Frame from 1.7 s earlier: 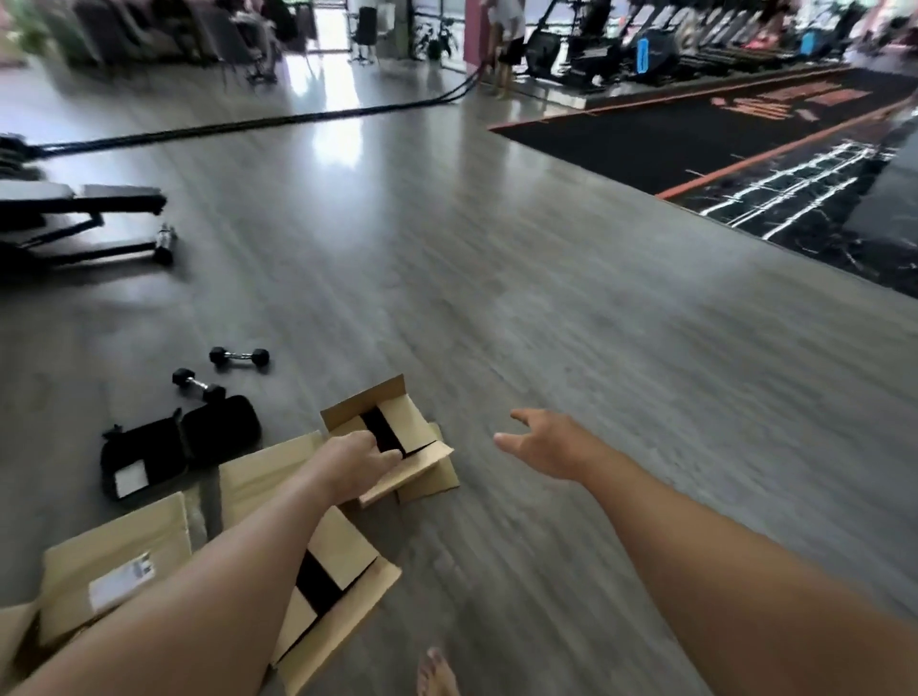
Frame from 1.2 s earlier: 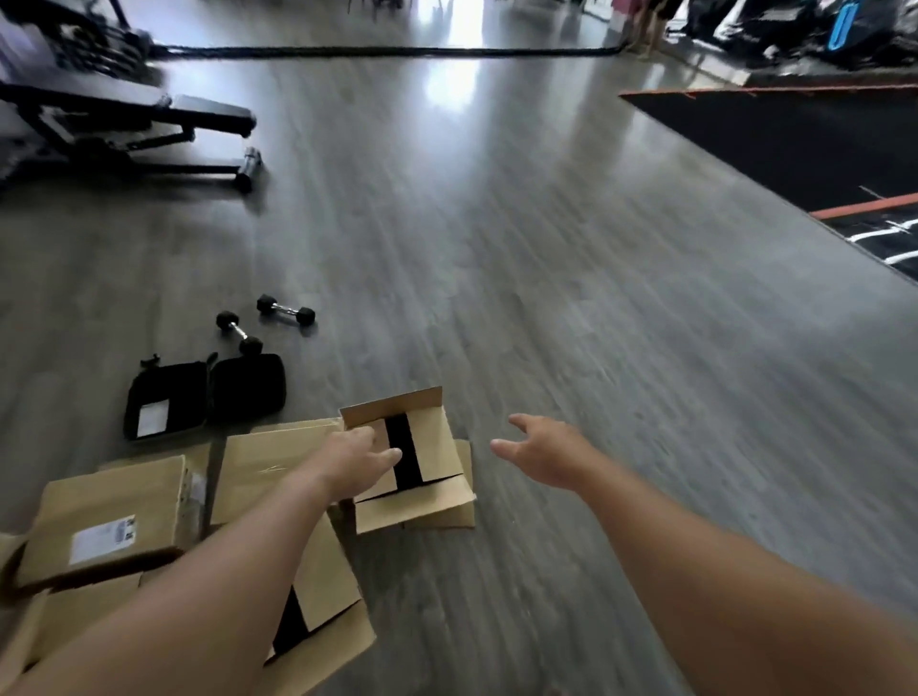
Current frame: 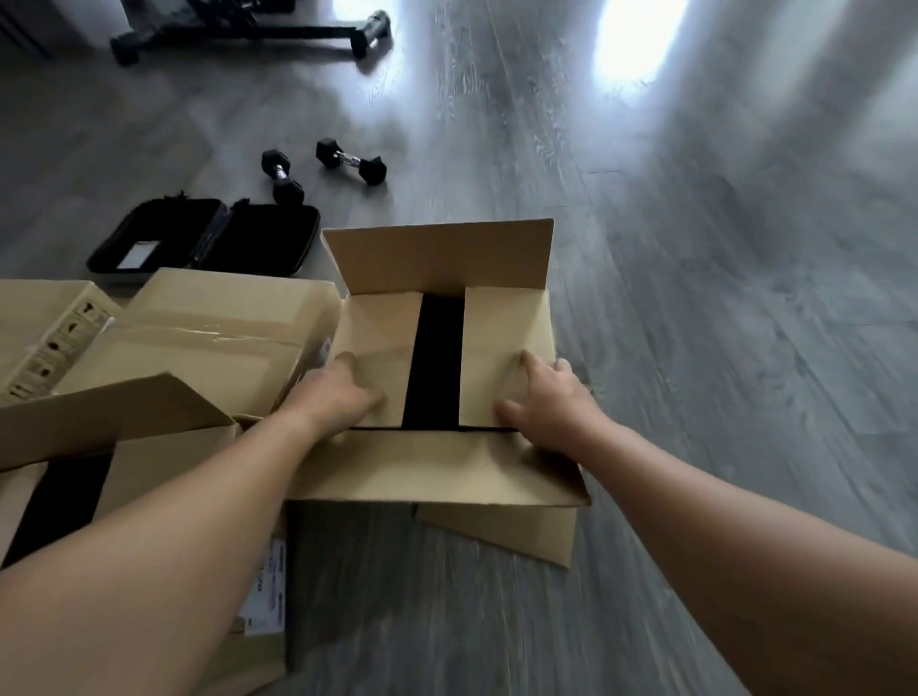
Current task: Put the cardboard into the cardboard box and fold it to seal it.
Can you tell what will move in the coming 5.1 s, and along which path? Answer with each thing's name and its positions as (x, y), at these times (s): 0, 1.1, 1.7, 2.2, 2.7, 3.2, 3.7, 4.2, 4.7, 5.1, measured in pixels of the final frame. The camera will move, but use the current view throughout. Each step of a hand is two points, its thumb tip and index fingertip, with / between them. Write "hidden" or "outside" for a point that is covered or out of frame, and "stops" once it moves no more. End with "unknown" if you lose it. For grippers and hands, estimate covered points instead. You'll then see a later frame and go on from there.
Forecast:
PICO cardboard box with handwritten numbers: (438, 366) (794, 414) (804, 407) (800, 384) (787, 409) (779, 413) (772, 423) (800, 419) (816, 412) (816, 412)
left hand: (379, 392)/(358, 370) (746, 452)/(707, 385) (755, 458)/(776, 445) (705, 373)/(696, 382) (728, 471)/(659, 367) (722, 477)/(666, 364) (697, 475)/(664, 359) (689, 440)/(642, 373) (470, 419)/(452, 405) (460, 457)/(445, 448)
right hand: (500, 403)/(523, 360) (882, 490)/(913, 447) (782, 446)/(775, 431) (889, 440)/outside (872, 475)/outside (808, 396)/(869, 360) (747, 350)/(789, 299) (693, 344)/(722, 299) (501, 434)/(512, 409) (530, 470)/(564, 442)

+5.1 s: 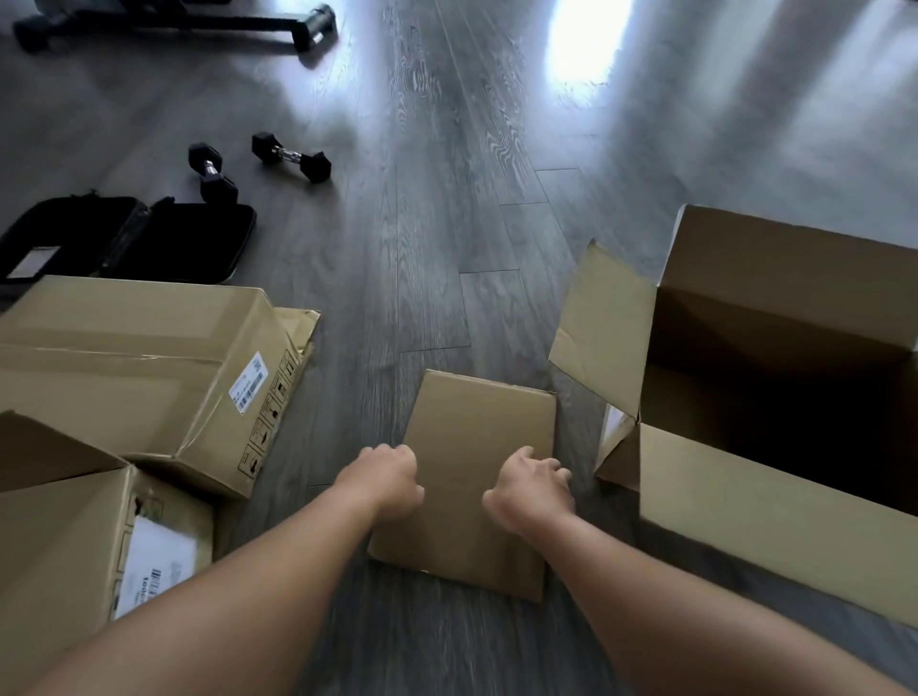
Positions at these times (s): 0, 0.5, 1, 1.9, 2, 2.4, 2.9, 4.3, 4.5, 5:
PICO cardboard box with handwritten numbers: (782, 409) (782, 409) (782, 409) (782, 409) (782, 409) (782, 409) (782, 409) (661, 368) (657, 365) (650, 358)
flat folded cardboard piece: (466, 481) (476, 493) (440, 455) (642, 373) (682, 396) (773, 455) (776, 435) (648, 380) hidden hidden
left hand: (419, 483)/(401, 473) (442, 497)/(415, 472) (379, 453)/(364, 425) (587, 371)/(554, 363) (643, 407)/(613, 402) (737, 490)/(726, 486) (724, 477)/(717, 471) (558, 429)/(551, 381) (536, 408)/(573, 364) (501, 400)/(571, 374)
right hand: (497, 492)/(533, 457) (502, 481)/(533, 462) (486, 439)/(503, 428) (691, 311)/(702, 308) (725, 334)/(737, 325) (771, 394)/(783, 358) (726, 491)/(712, 372) (684, 427)/(716, 416) (752, 436)/(788, 432) (836, 462)/(789, 428)

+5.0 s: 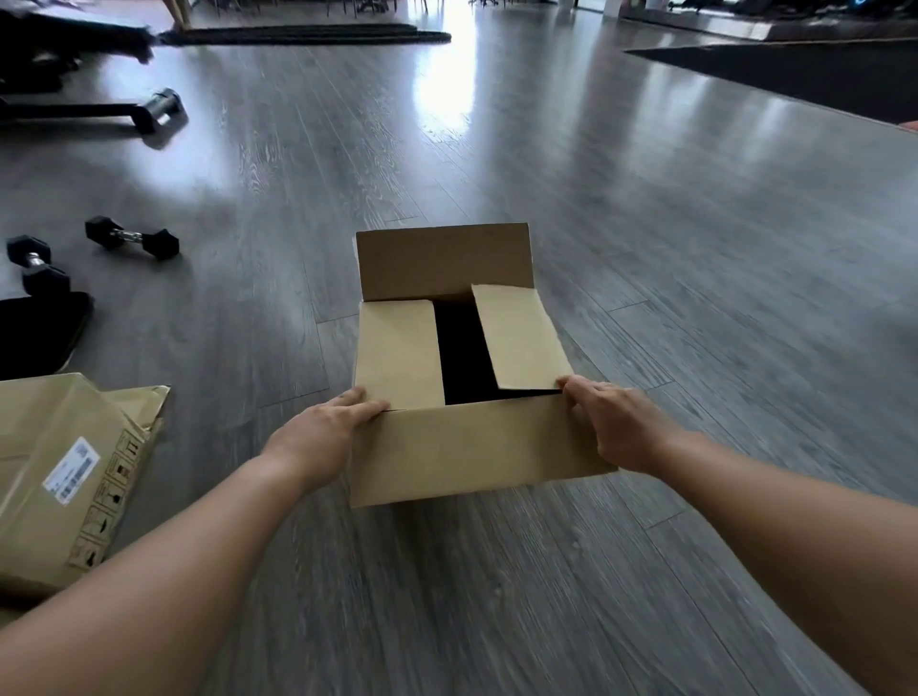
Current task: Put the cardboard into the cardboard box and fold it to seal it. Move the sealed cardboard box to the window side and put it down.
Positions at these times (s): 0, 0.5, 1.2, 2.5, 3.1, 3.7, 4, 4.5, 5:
PICO cardboard box with handwritten numbers: (462, 366) (462, 356) (458, 390) (463, 404) (405, 398) (74, 144) hidden hidden hidden
left hand: (326, 428)/(387, 393) (348, 422)/(374, 388) (382, 421)/(380, 378) (399, 414)/(374, 367) (348, 396)/(319, 362) outside unknown
right hand: (596, 418)/(561, 399) (572, 374)/(560, 376) (561, 380)/(571, 396) (523, 384)/(535, 353) (460, 374)/(477, 342) (152, 97)/(267, 113) unknown

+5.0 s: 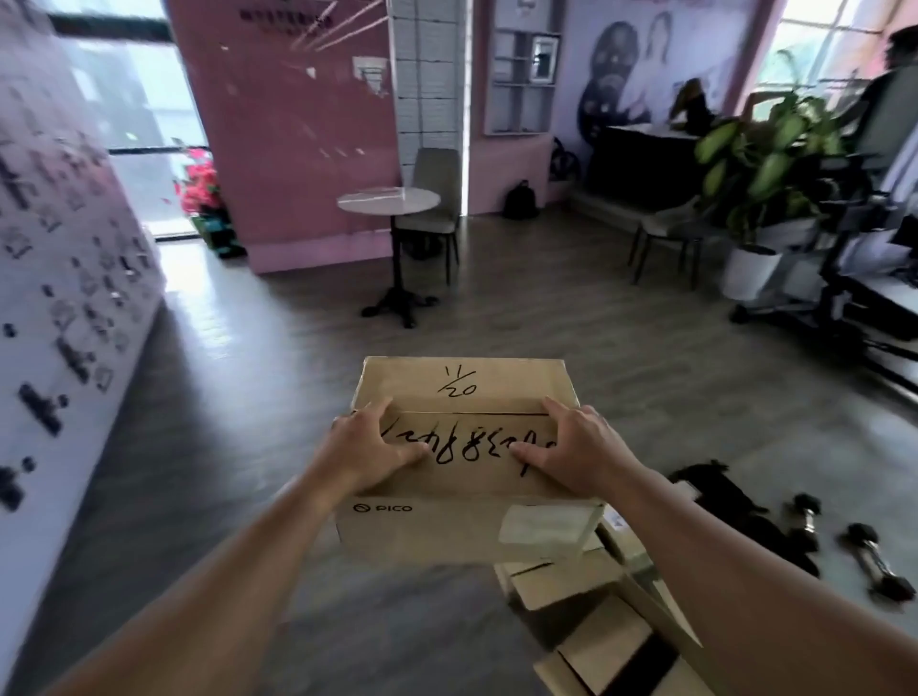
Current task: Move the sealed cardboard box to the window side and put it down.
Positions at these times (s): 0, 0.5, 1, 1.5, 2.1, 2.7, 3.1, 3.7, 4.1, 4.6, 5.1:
PICO cardboard box with handwritten numbers: (469, 452) (316, 319) (231, 261) (220, 216) (194, 185) (191, 165) (176, 159) (166, 155) (160, 148) (146, 147) (140, 149)
left hand: (423, 439)/(392, 395) (289, 323)/(258, 301) (208, 260)/(184, 251) (204, 219)/(189, 215) (182, 190)/(168, 188) (181, 167)/(170, 166) (167, 161)/(154, 159) (157, 155)/(146, 153) (153, 149)/(142, 148) (138, 148)/(127, 147) (131, 151)/(122, 149)
right hand: (501, 440)/(530, 400) (343, 315)/(365, 294) (251, 254)/(270, 242) (237, 217)/(251, 214) (207, 185)/(219, 187) (202, 166)/(211, 166) (186, 159)/(194, 161) (178, 155)/(184, 154) (176, 149)/(177, 149) (160, 148)/(162, 148) (154, 151)/(155, 152)

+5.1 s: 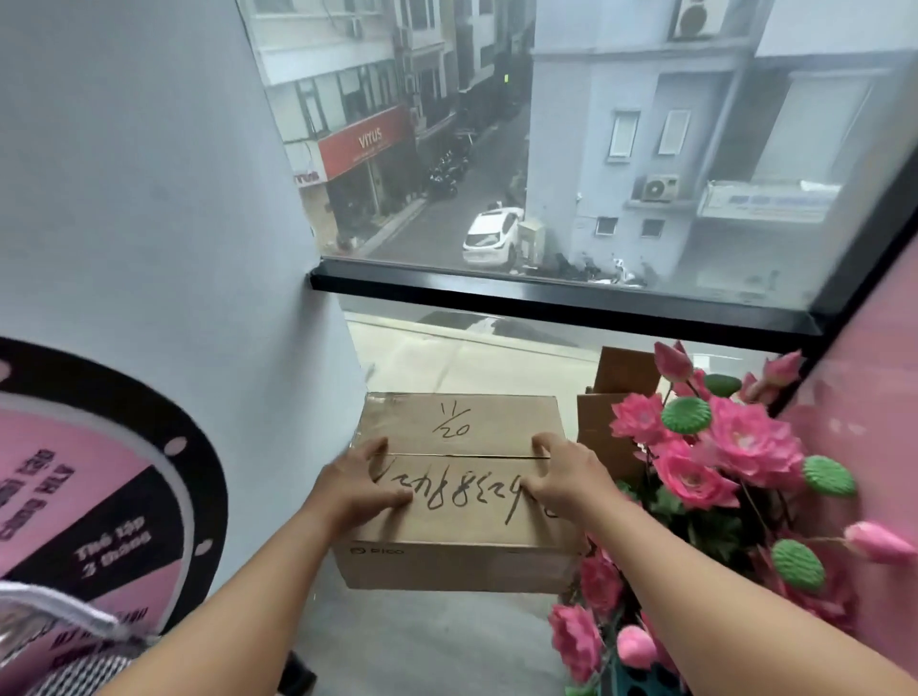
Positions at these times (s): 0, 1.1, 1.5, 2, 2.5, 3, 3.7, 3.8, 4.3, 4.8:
PICO cardboard box with handwritten numbers: (459, 488) (487, 473) (487, 488) (485, 483) (483, 480) (483, 480) hidden hidden hidden hidden
left hand: (412, 491)/(386, 434) (449, 478)/(456, 459) (454, 495)/(456, 477) (456, 486)/(454, 478) (471, 402)/(467, 391) (535, 333)/(536, 320) outside outside unknown
right hand: (522, 476)/(528, 450) (519, 490)/(533, 473) (512, 504)/(525, 486) (510, 497)/(524, 481) (510, 414)/(524, 423) (585, 364)/(616, 375) outside unknown

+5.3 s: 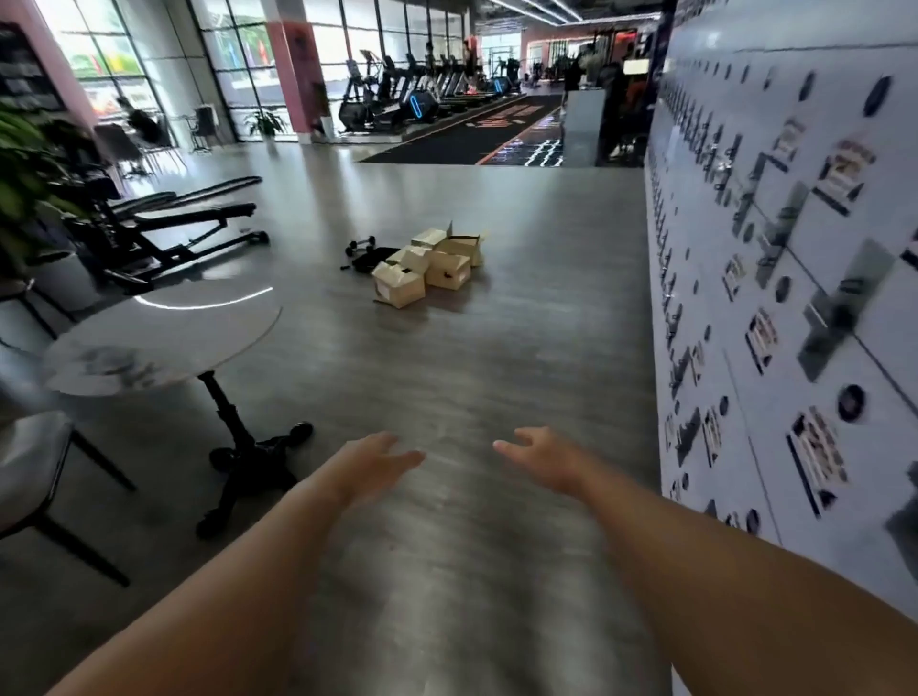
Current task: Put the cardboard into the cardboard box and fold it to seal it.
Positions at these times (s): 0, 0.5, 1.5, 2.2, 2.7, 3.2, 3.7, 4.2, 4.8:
left hand: (423, 443)/(395, 429) (430, 311)/(411, 312) (474, 197)/(464, 203) (486, 169)/(478, 174) (499, 153)/(491, 161) (492, 152)/(486, 159) (491, 152)/(482, 158) (478, 165)/(471, 174) (478, 212)/(472, 220)
right hand: (492, 440)/(518, 428) (476, 306)/(493, 308) (500, 190)/(509, 197) (507, 163)/(515, 168) (517, 151)/(522, 155) (510, 147)/(513, 150) (502, 147)/(501, 152) (483, 161)/(480, 166) (477, 208)/(473, 211)

